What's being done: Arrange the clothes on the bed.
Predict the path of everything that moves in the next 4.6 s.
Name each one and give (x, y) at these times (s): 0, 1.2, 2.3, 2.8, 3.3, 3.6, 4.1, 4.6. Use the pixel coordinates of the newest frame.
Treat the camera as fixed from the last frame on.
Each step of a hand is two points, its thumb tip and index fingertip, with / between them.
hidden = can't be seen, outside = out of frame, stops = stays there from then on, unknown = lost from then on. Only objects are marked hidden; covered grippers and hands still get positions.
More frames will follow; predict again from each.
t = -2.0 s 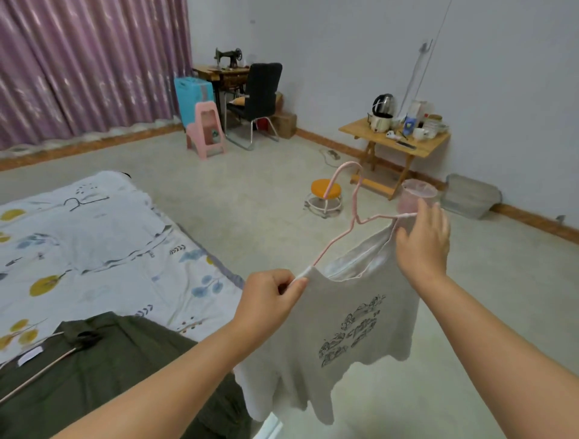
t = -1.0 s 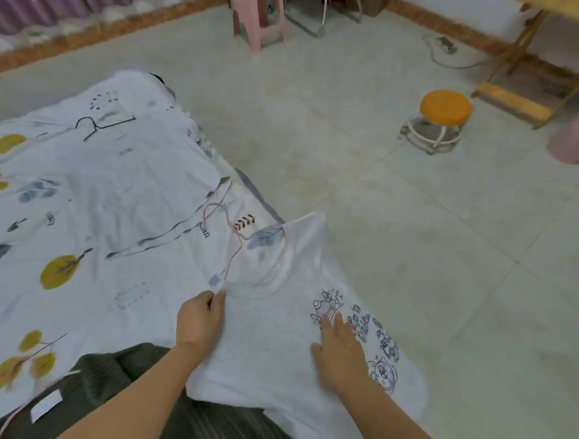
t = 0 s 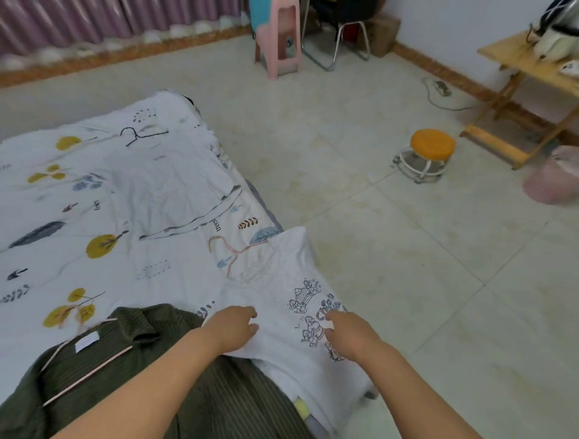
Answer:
right hand: (327, 324)/(324, 315) outside outside outside outside outside unknown

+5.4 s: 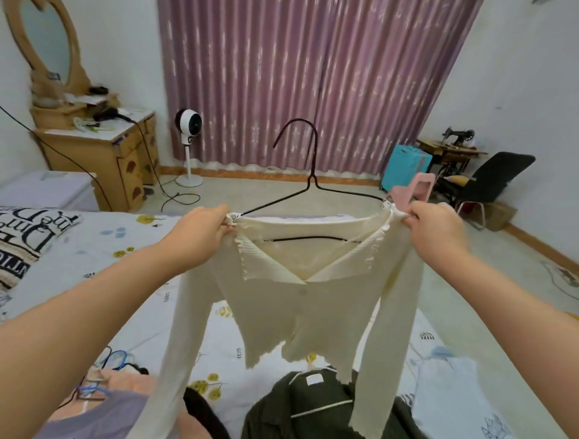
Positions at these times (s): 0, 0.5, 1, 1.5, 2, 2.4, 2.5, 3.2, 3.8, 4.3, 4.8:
cream buttoned cardigan on black hanger: (303, 299) (340, 264) (318, 271) (289, 269) (278, 294) stops
purple T-shirt on blue hanger: (104, 421) (104, 421) (104, 421) (104, 421) (104, 421) (104, 421) (104, 421) (104, 421) outside outside outside
left hand: (231, 219)/(219, 225) (278, 206)/(273, 210) (269, 223)/(262, 223) (256, 228)/(250, 217) (280, 300)/(268, 290) (274, 298)/(266, 295) (273, 300)/(269, 300) (168, 409)/(155, 402) outside outside outside
right hand: (407, 211)/(408, 219) (398, 200)/(396, 203) (359, 220)/(357, 224) (320, 219)/(319, 213) (288, 300)/(292, 287) (295, 299)/(294, 298) (301, 303)/(299, 305) (258, 376)/(252, 380) (142, 408)/(147, 400) (133, 421)/(134, 417) (124, 437)/outside

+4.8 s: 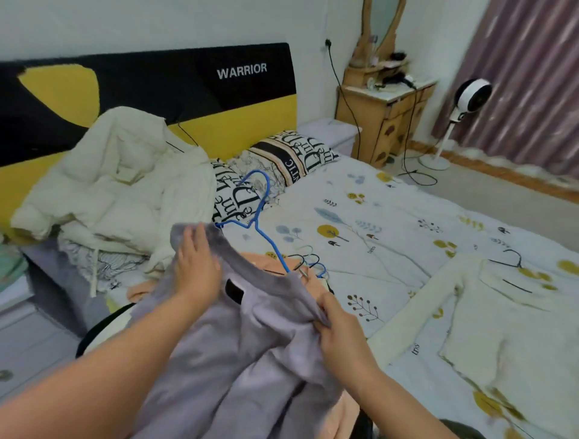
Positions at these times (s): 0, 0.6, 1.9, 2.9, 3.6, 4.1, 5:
purple T-shirt on blue hanger: (240, 362) hidden hidden hidden hidden hidden outside
left hand: (208, 255)/(197, 222) outside unknown
right hand: (320, 323)/(316, 322) outside unknown

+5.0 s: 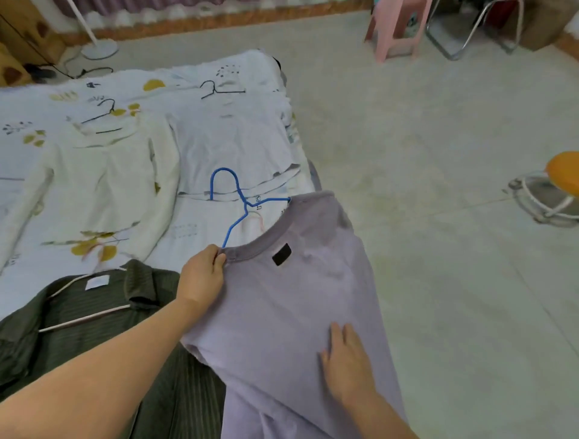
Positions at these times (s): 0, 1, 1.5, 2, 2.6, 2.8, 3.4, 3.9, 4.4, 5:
purple T-shirt on blue hanger: (294, 326) (221, 335) stops
left hand: (217, 253)/(219, 262) (252, 361)/(246, 351) outside unknown
right hand: (323, 344)/(334, 315) (351, 370)/(343, 355) outside outside unknown

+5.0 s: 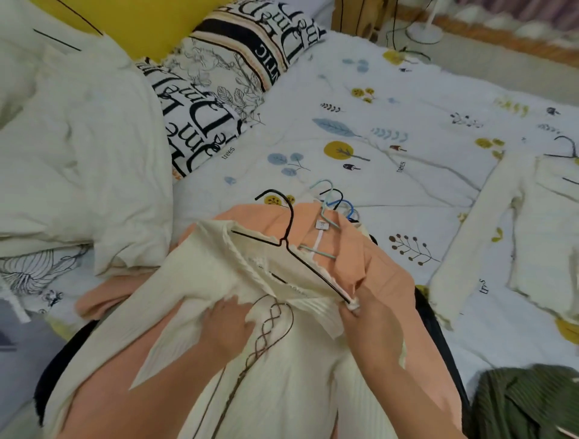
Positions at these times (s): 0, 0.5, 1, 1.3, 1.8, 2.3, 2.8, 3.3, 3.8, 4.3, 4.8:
cream lace-up top on black hanger: (267, 362) (246, 377) outside hidden hidden hidden outside outside outside (563, 253) (550, 245)
left hand: (253, 317)/(247, 292) (154, 198)/(132, 212) unknown
right hand: (344, 302)/(350, 299) (404, 326)/(437, 359) unknown

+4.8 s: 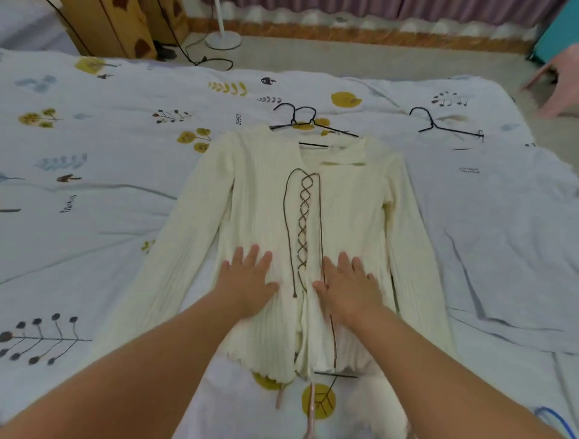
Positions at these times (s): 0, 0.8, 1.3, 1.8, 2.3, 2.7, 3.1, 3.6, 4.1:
left hand: (273, 277)/(265, 248) outside outside outside outside unknown
right hand: (317, 276)/(326, 258) outside outside outside outside unknown

